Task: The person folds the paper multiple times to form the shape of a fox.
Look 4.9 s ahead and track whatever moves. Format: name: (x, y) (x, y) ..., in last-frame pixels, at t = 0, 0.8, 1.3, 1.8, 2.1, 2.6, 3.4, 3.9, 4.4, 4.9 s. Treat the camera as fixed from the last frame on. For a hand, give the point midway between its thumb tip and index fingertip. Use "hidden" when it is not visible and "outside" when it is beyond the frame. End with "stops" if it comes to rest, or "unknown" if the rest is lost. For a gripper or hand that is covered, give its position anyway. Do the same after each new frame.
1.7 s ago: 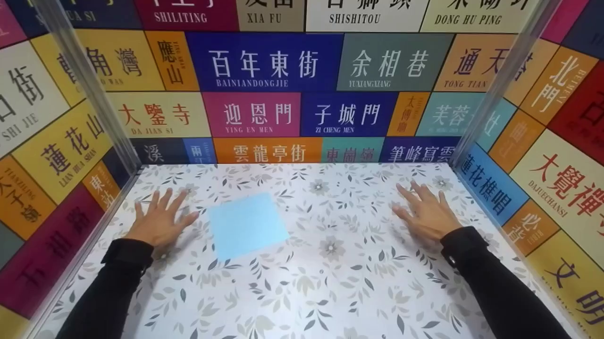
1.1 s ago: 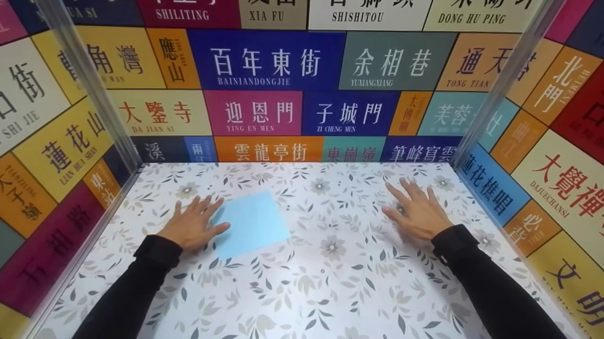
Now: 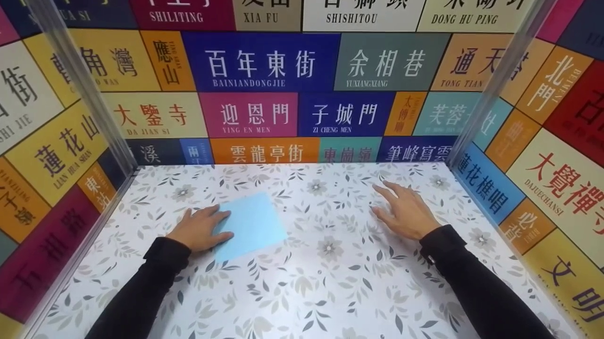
light blue paper sheet: (247, 226) (258, 227) (266, 226) (276, 224) (283, 225) (292, 227) (304, 231) (306, 234) stops
left hand: (237, 218) (248, 218) (256, 216) (266, 216) (271, 216) (279, 217) (293, 221) stops
right hand: (381, 192) (370, 193) (359, 191) (351, 194) (345, 195) (339, 202) (337, 222) (336, 229) stops

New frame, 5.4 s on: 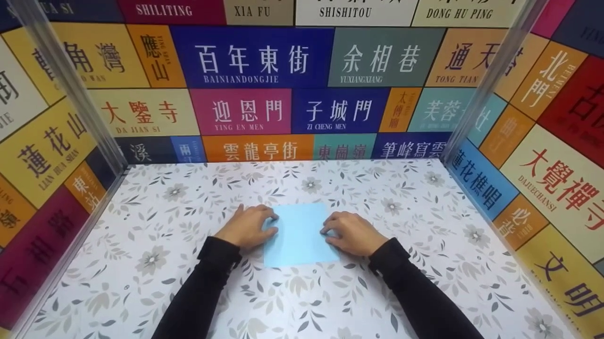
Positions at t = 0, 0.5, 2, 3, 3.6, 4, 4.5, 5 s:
right hand: (330, 232) (330, 232) (329, 235) (326, 242) stops

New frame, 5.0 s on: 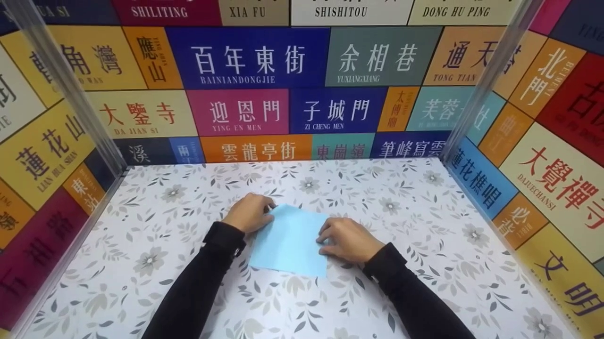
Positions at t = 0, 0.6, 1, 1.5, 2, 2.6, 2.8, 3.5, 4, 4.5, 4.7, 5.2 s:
light blue paper sheet: (293, 240) (293, 240) (292, 239) (292, 242) (297, 245) (301, 248) (302, 248) (305, 249) (310, 248) (313, 248) stops
left hand: (280, 208) (286, 204) (286, 198) (290, 209) (298, 219) (303, 227) (303, 230) (307, 236) (309, 245) (313, 251) (314, 253) (315, 258)

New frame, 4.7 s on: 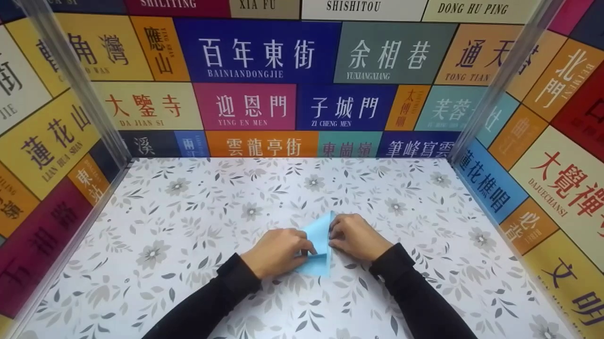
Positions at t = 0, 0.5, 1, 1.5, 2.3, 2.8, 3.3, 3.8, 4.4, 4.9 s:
left hand: (317, 252) (318, 257) (319, 259) (319, 259) (319, 260) (321, 264) (320, 266) (324, 270) stops

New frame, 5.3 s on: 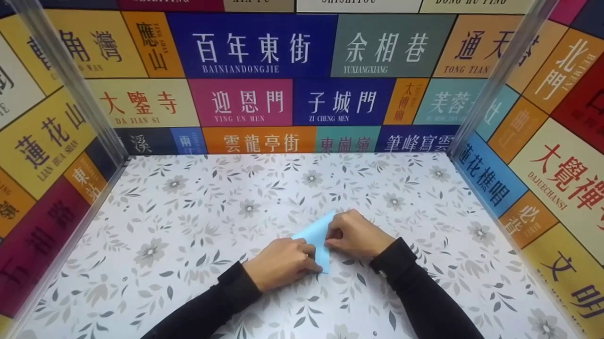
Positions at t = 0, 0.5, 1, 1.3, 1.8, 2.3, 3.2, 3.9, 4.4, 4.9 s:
right hand: (332, 239) (331, 243) (329, 249) (330, 250) (330, 251) (329, 250) (329, 252) (330, 254) (329, 243) (319, 222)

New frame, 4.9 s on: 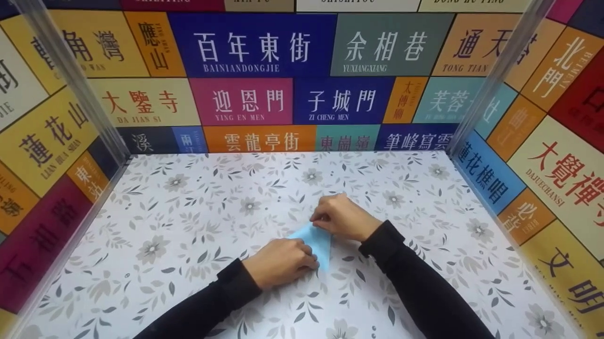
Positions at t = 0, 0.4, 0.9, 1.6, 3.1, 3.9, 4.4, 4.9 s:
right hand: (319, 219) (310, 223) (308, 225) (307, 222) (322, 209) (333, 201) (338, 196) (330, 199)

